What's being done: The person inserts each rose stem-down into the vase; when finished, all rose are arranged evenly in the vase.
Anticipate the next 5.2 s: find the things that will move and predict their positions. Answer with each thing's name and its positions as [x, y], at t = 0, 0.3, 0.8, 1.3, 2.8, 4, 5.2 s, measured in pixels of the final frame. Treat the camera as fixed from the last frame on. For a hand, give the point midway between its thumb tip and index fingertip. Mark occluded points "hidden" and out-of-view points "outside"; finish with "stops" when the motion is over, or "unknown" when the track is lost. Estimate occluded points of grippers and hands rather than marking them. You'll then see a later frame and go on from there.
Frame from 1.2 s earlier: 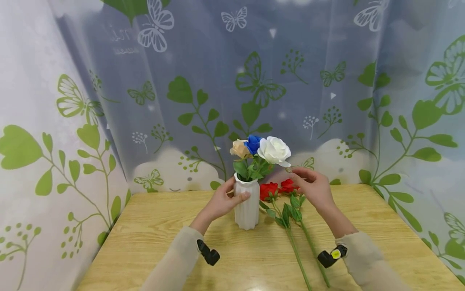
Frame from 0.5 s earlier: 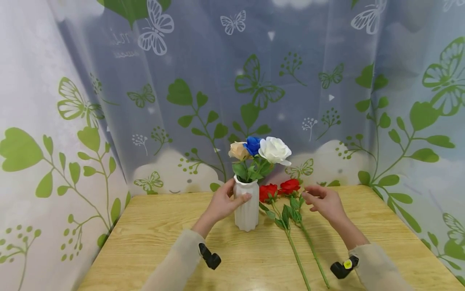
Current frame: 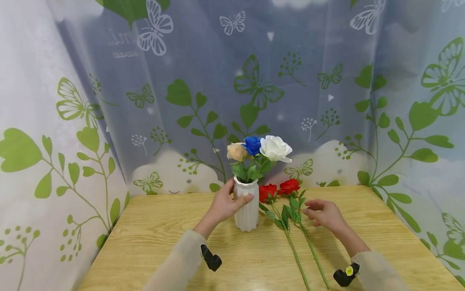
red rose: [289, 188] [289, 188] [290, 188] [298, 187] [345, 135] [361, 119] [302, 131]
right hand: [301, 204] [302, 212] [298, 222] [301, 220] [301, 169] [291, 152] [258, 170]

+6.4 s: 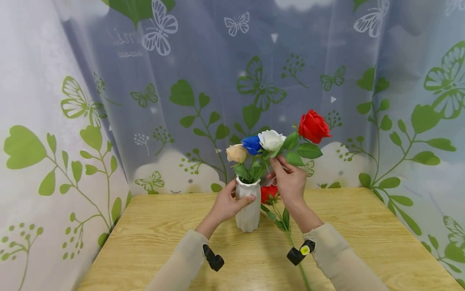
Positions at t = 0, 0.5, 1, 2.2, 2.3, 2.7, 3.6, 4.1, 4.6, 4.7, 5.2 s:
red rose: [313, 128] [291, 145] [281, 150] [266, 149] [267, 149] [265, 152] [264, 156] stops
right hand: [272, 156] [259, 173] [256, 177] [255, 175] [255, 175] [257, 178] [282, 195] [288, 213] [287, 227] stops

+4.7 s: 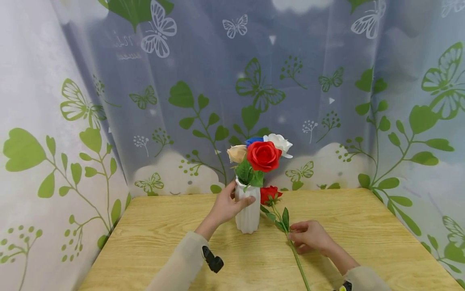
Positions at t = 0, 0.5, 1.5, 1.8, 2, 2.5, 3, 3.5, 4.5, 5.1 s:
red rose: [270, 196] [270, 196] [264, 192] [271, 185] [282, 174] [287, 159] [317, 144] [360, 117] [360, 102] [330, 113]
right hand: [286, 228] [284, 230] [287, 220] [289, 216] [292, 212] [287, 204] [291, 190] [304, 160] [295, 148] [275, 159]

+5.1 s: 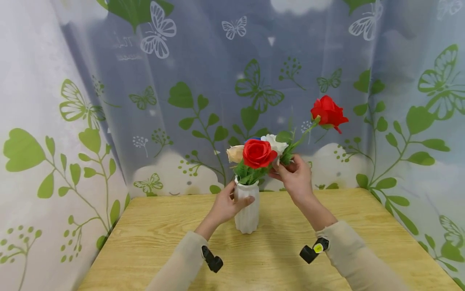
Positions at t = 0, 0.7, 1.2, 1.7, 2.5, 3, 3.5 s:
red rose: [328, 113] [301, 116] [290, 128] [293, 125] [291, 128] [279, 149] hidden
right hand: [274, 159] [261, 167] [255, 175] [263, 163] [269, 160] [259, 173] unknown

